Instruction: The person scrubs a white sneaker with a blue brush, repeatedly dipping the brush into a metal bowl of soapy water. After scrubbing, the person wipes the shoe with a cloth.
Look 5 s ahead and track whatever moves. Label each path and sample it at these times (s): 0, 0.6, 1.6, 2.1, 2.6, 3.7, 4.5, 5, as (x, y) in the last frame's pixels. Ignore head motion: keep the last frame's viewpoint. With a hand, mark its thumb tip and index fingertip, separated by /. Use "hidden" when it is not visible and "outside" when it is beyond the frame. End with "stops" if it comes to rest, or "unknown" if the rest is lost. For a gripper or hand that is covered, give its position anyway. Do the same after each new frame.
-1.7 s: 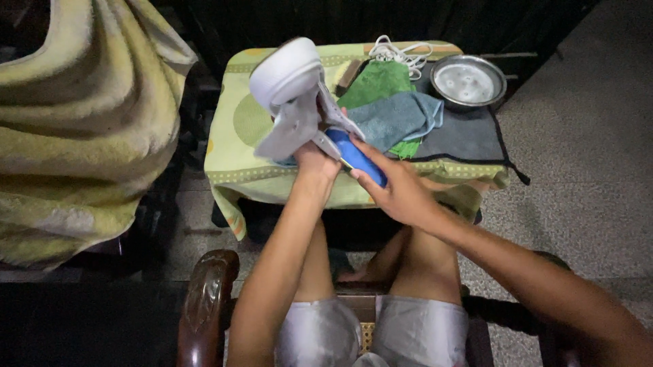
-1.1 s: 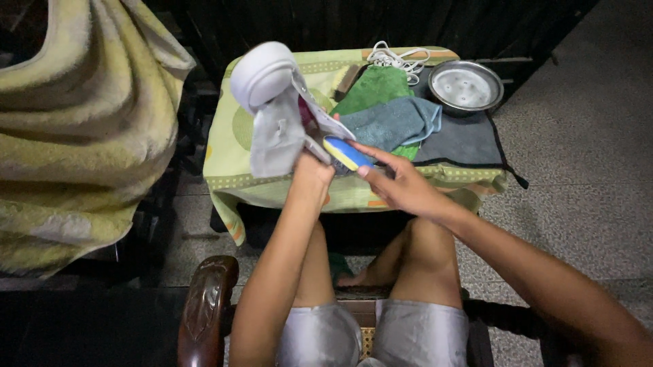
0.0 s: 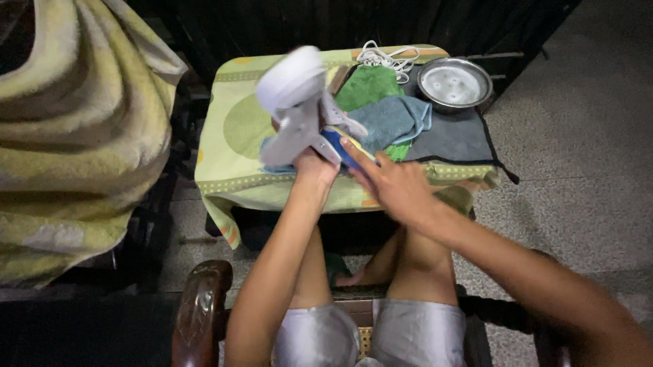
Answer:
white high-top sneaker: (303, 107) (306, 113) (291, 127) (307, 127) (306, 120) (295, 102) (316, 109) (296, 107)
blue and yellow scrub brush: (349, 150) (360, 156) (337, 176) (347, 166) (353, 156) (357, 151) (367, 155) (358, 151)
left hand: (288, 112)/(317, 95) (292, 121)/(320, 103) (302, 127)/(310, 113) (298, 137)/(320, 126) (304, 127)/(332, 115) (321, 121)/(337, 114) (319, 128)/(338, 124) (313, 127)/(336, 123)
right hand: (351, 172)/(342, 146) (359, 176)/(351, 148) (343, 190)/(333, 165) (351, 184)/(345, 159) (351, 179)/(348, 156) (367, 178)/(353, 150) (366, 181)/(348, 159) (370, 177)/(350, 160)

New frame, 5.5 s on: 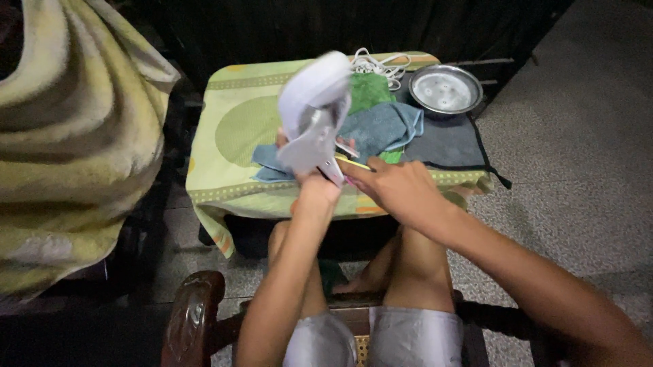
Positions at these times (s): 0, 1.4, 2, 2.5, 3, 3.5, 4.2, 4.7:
white high-top sneaker: (314, 117) (278, 118) (259, 98) (260, 108) (256, 113) (280, 123) (331, 125) (349, 122)
blue and yellow scrub brush: (352, 164) (353, 179) (367, 113) (310, 120) stops
light blue cloth: (380, 127) (380, 127) (380, 127) (346, 140) (348, 163) (322, 204) (342, 211) (344, 210)
left hand: (302, 135)/(329, 132) (262, 133)/(306, 133) (238, 119)/(277, 112) (238, 130)/(277, 121) (245, 145)/(270, 128) (254, 146)/(291, 131) (274, 136)/(320, 133) (296, 132)/(336, 139)
right hand: (357, 183)/(344, 169) (355, 192)/(342, 165) (389, 126)/(385, 102) (331, 154)/(331, 141) (385, 162)/(382, 161) (343, 206)/(341, 186) (343, 203)/(336, 198) (345, 201)/(336, 190)

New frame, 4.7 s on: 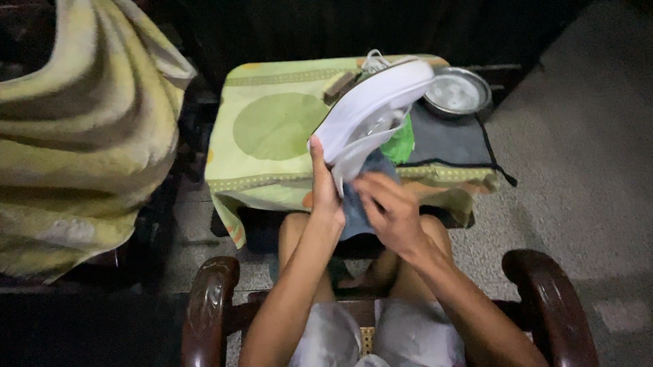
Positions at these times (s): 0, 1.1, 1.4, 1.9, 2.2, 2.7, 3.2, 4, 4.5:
white high-top sneaker: (364, 119) (361, 126) (390, 136) (353, 119) (360, 134) (385, 129) (342, 131) (352, 130) (355, 134)
light blue cloth: (364, 196) (359, 217) (354, 219) (364, 221) (343, 217) (377, 207) (359, 198) (405, 143) (369, 233)
left hand: (315, 127)/(351, 136) (299, 122)/(332, 122) (323, 119)/(346, 121) (290, 108)/(330, 115) (305, 117)/(326, 122) (340, 95)/(363, 101) (301, 132)/(308, 139) (311, 127)/(310, 136) (311, 129)/(316, 135)
right hand: (359, 193)/(352, 183) (377, 175)/(393, 156) (361, 188)/(372, 167) (326, 171)/(327, 152) (327, 183)/(330, 166) (348, 158)/(351, 146) (357, 153)/(362, 145) (380, 128)/(382, 138) (335, 187)/(331, 184)

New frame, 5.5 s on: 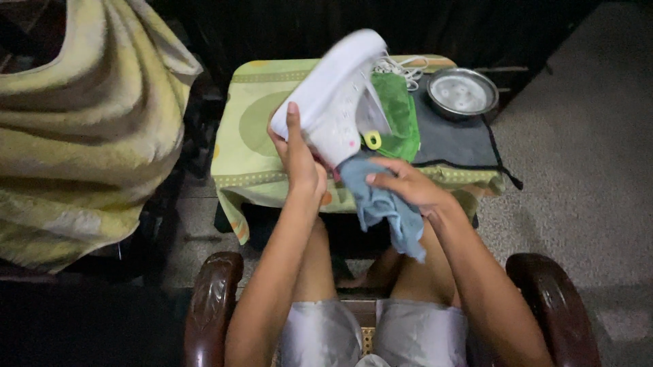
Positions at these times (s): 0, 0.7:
white high-top sneaker: (332, 100) (316, 103)
light blue cloth: (386, 202) (335, 170)
left hand: (290, 100)/(278, 105) (355, 121)/(328, 115)
right hand: (368, 182)/(357, 169) (356, 108)/(378, 75)

